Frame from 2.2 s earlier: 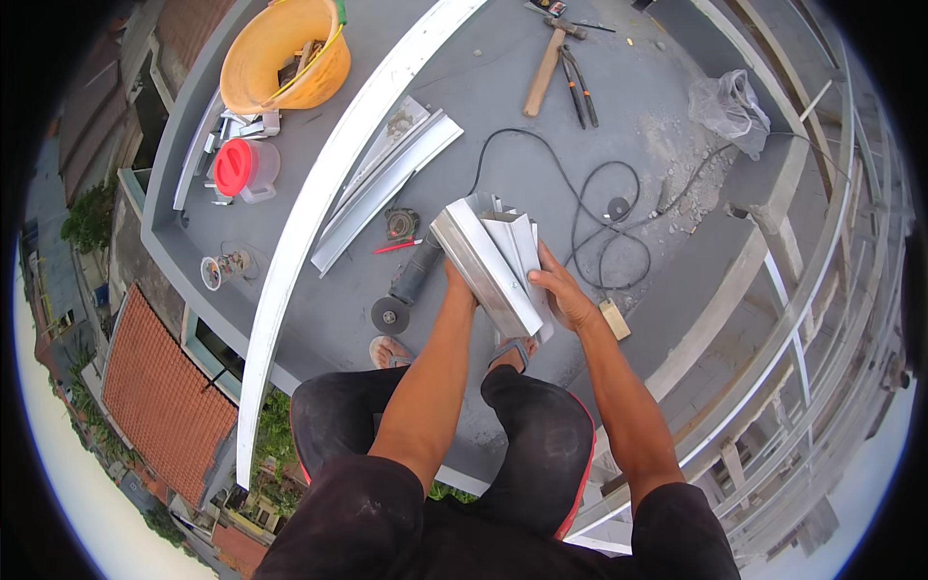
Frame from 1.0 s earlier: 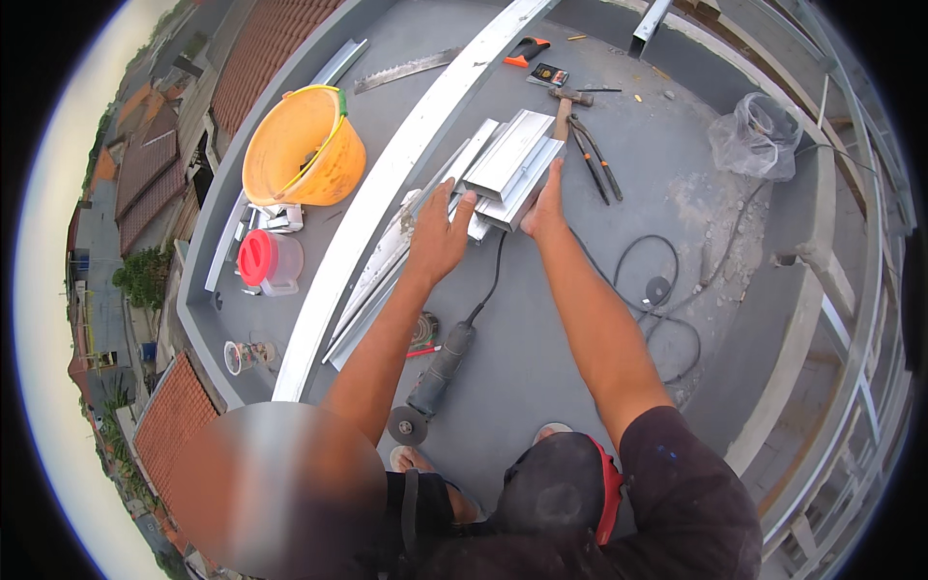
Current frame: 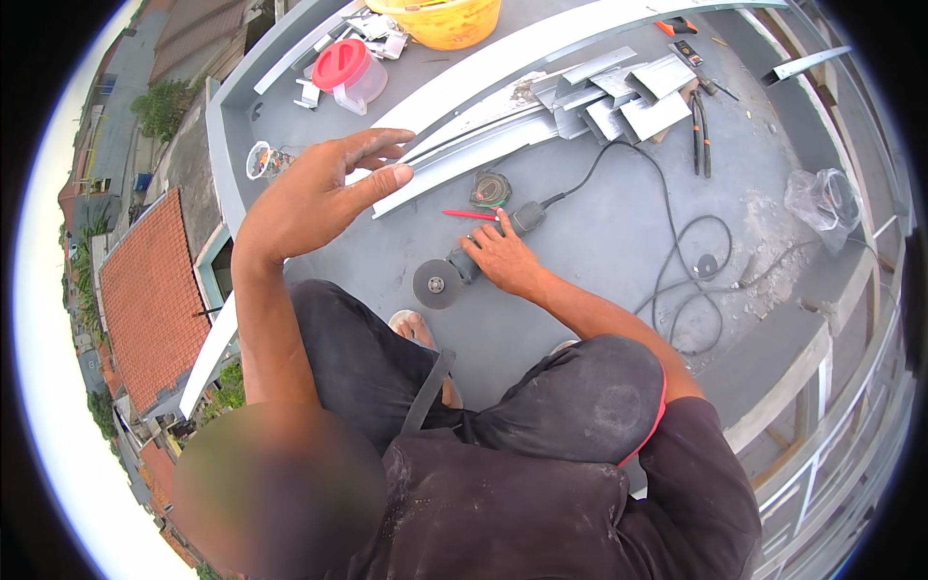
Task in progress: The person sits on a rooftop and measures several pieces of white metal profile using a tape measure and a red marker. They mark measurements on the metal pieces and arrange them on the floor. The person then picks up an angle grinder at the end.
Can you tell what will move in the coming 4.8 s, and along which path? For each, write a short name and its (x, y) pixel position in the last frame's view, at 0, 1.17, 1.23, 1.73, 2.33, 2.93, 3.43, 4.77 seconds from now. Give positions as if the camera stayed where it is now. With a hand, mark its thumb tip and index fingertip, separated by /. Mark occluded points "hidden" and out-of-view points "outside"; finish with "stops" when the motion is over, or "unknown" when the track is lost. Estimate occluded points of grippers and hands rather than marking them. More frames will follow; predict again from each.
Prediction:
angle grinder: (473, 257) (680, 285) stops
red marker: (470, 215) (470, 215) (470, 215) (470, 215) (522, 239) (642, 266) (633, 270) (596, 275)
short white metal profile: hidden hidden hidden (518, 83) (522, 179) (604, 253) stops
left hand: (410, 169)/(406, 136) (586, 88)/(568, 83) (579, 87)/(567, 84) (483, 119)/(464, 108) (480, 222)/(469, 195) (563, 242)/(556, 221) (532, 107)/(541, 101) (541, 136)/(529, 126)
right hand: (489, 261)/(465, 240) (665, 292)/(698, 268) (665, 292)/(699, 267) (562, 271)/(574, 243) (540, 256)/(545, 251) (625, 285)/(644, 276) (615, 282)/(639, 271) (577, 276)/(613, 259)

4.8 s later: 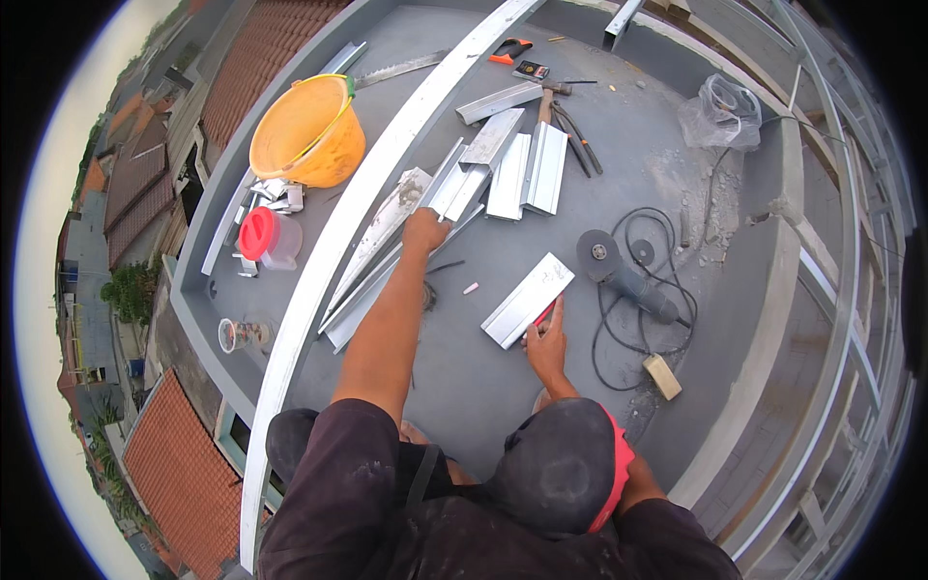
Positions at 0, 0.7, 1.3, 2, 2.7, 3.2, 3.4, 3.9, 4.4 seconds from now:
red marker: (542, 319) (600, 311) (571, 304) (567, 281) (577, 281) (559, 313) (541, 342) (516, 288) (504, 307)
green tape measure: (428, 296) (428, 296) (428, 296) (428, 296) (428, 296) (428, 296) (420, 291) (474, 303) (499, 335)
short white metal profile: (528, 300) (528, 300) (493, 279) (500, 298) (492, 299) stops
short white metal profile: (450, 188) (514, 335) (532, 322) (522, 332) (516, 324) stops
left hand: (442, 223)/(430, 220) (459, 341)/(467, 349) (500, 311)/(472, 279) (519, 353)/(495, 282) (497, 341)/(461, 326) (422, 327)/(394, 319) (437, 301)/(407, 282) (468, 303)/(464, 287) (496, 329)/(484, 314)
right hand: (530, 327)/(555, 295) (557, 342)/(572, 314) (562, 351)/(553, 311) (543, 338)/(549, 294) (536, 313)/(556, 279) (547, 339)/(547, 326) (542, 365)/(535, 356) (486, 327)/(498, 294) (495, 354)/(499, 322)

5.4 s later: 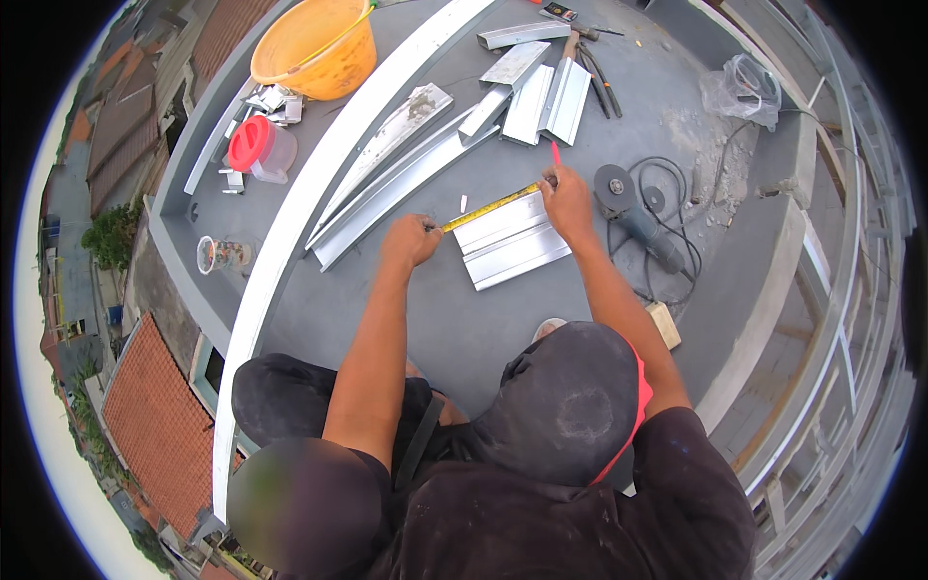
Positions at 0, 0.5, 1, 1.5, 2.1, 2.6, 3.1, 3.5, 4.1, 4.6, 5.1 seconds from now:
red marker: (557, 159) (600, 212) (570, 190) (513, 190) (566, 188) (498, 191) (493, 194) (494, 190) (636, 260) (617, 236) (579, 251)
green tape measure: (426, 229) (439, 231) (434, 232) (431, 234) (434, 234) (434, 234) (436, 235) (436, 236) (463, 299) (462, 292) (463, 291)
left hand: (438, 232)/(433, 229) (447, 232)/(447, 231) (439, 229)/(436, 231) (438, 229)/(436, 233) (439, 229)/(438, 230) (441, 230)/(439, 232) (444, 230)/(442, 230) (443, 230)/(439, 230) (472, 294)/(472, 294) stops
right hand: (539, 183)/(546, 171) (593, 216)/(594, 196) (572, 186)/(569, 183) (492, 192)/(490, 195) (536, 188)/(537, 191) (478, 205)/(481, 202) (477, 210)/(481, 204) (476, 202)/(478, 197) (608, 248)/(610, 245) (585, 230)/(588, 227) (549, 255)/(553, 253)

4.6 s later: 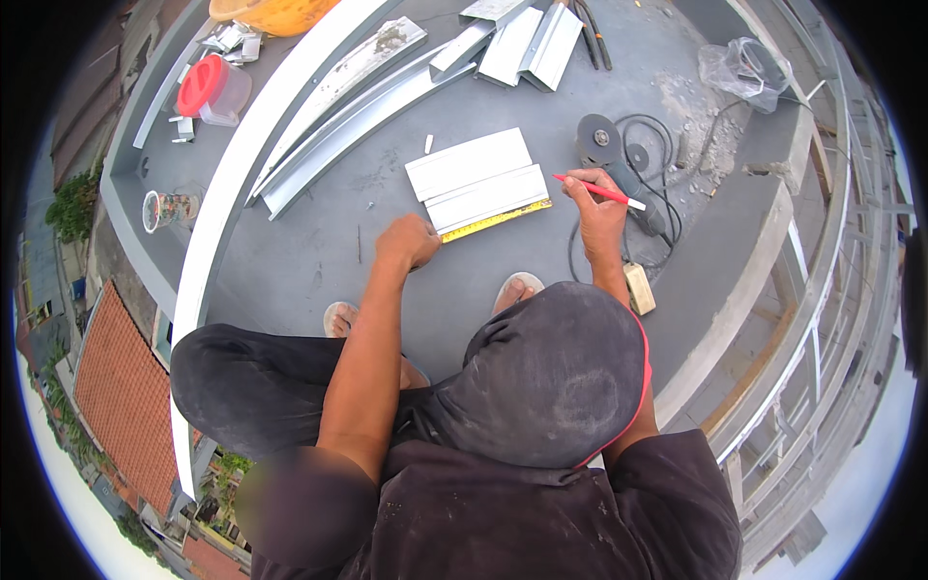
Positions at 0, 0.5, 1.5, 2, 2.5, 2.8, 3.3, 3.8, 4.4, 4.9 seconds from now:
red marker: (600, 191) (556, 204) (492, 206) (493, 204) (569, 204) (573, 201) (572, 199) (590, 206) (520, 203) (486, 191)
green tape measure: (423, 241) (425, 240) (426, 241) (428, 239) (427, 245) (424, 241) (397, 263) (401, 249) stops
left hand: (432, 239)/(432, 239) (429, 238)/(429, 242) (431, 237)/(428, 239) (433, 237)/(431, 237) (439, 242)/(436, 244) (436, 238)/(428, 235) (423, 244)/(413, 245) (424, 233)/(416, 232) stops
right hand: (566, 181)/(569, 178) (523, 205)/(527, 203) (473, 220)/(476, 215) (473, 214)/(479, 214) (557, 192)/(558, 185) (553, 197)/(553, 187) (545, 200)/(550, 182) (571, 200)/(571, 183) (491, 200)/(492, 198) (461, 209)/(466, 208)

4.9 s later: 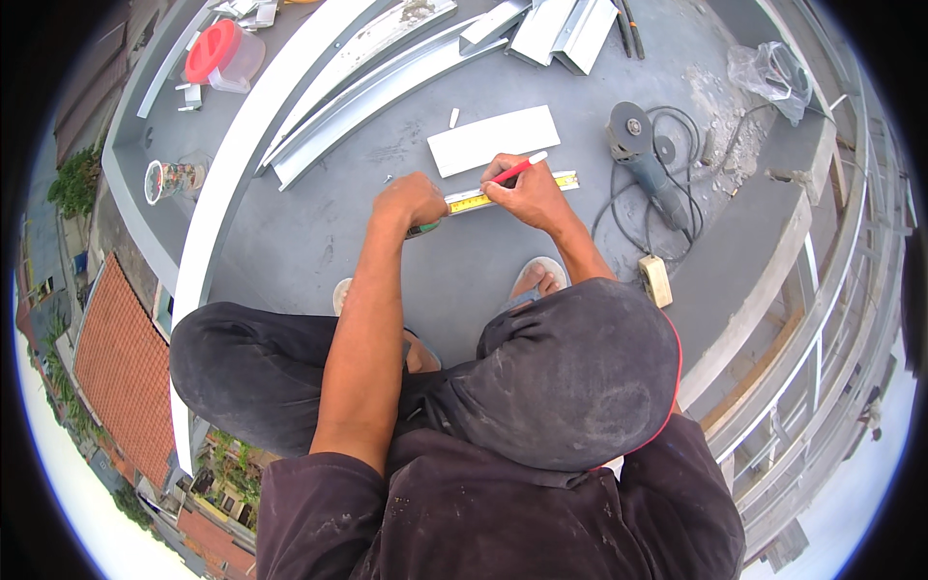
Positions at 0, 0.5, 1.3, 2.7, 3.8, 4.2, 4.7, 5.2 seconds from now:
red marker: (515, 171) (515, 172) (590, 169) (606, 193) (516, 177) (509, 172) (550, 164) (563, 149)
green tape measure: (425, 223) (429, 223) (429, 231) (410, 222) (423, 235) (423, 233) (425, 239) (372, 231)
short white metal profile: (512, 190) (512, 190) (511, 192) (508, 185) (506, 224) stops
left hand: (443, 213)/(434, 210) (443, 212)/(437, 209) (445, 221)/(439, 217) (439, 199)/(432, 197) (435, 213)/(428, 213) (435, 214)/(435, 212) (439, 222)/(433, 218) (408, 211)/(401, 210)
right hand: (488, 187)/(492, 187) (491, 192)/(495, 191) (570, 160)/(583, 160) (580, 180)/(581, 165) (486, 194)/(489, 190) (487, 195)/(492, 194) (510, 163)/(510, 158) (545, 149)/(562, 110)

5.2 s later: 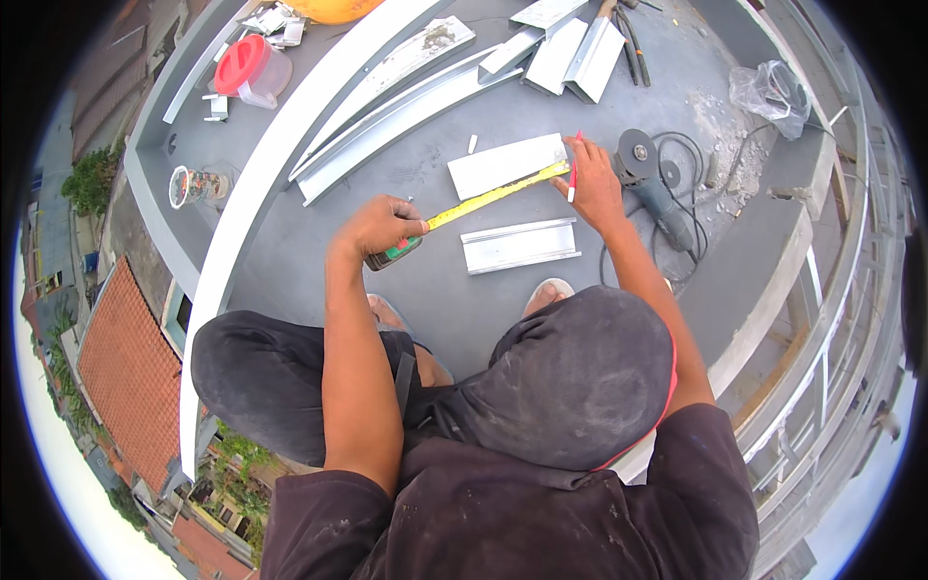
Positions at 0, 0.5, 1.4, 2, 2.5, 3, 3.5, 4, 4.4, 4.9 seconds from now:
red marker: (573, 175) (536, 167) (596, 169) (611, 186) (520, 152) (509, 156) (520, 149) (587, 179) (574, 170) (601, 192)
green tape measure: (393, 249) (400, 238) (402, 216) (417, 210) (417, 203) (418, 204) (415, 205) (388, 236) (392, 231) (402, 233)
short white metal profile: (509, 165) (498, 170) (508, 180) (508, 180) (508, 180) (508, 180) (508, 180) (511, 189) (507, 199) (515, 193)
left hand: (427, 232)/(421, 231) (426, 211)/(421, 214) (434, 202)/(424, 202) (444, 196)/(437, 193) (445, 196)/(435, 195) (447, 199)/(434, 197) (443, 201)/(431, 195) (423, 223)/(415, 218) (423, 205)/(416, 203) (432, 214)/(424, 212)
right hand: (556, 175)/(572, 137) (537, 181)/(525, 140) (584, 154)/(581, 138) (585, 164)/(585, 146) (494, 170)/(494, 171) (489, 176)/(492, 178) (496, 157)/(493, 157) (562, 178)/(567, 176) (561, 167)/(571, 164) (569, 174)/(577, 171)

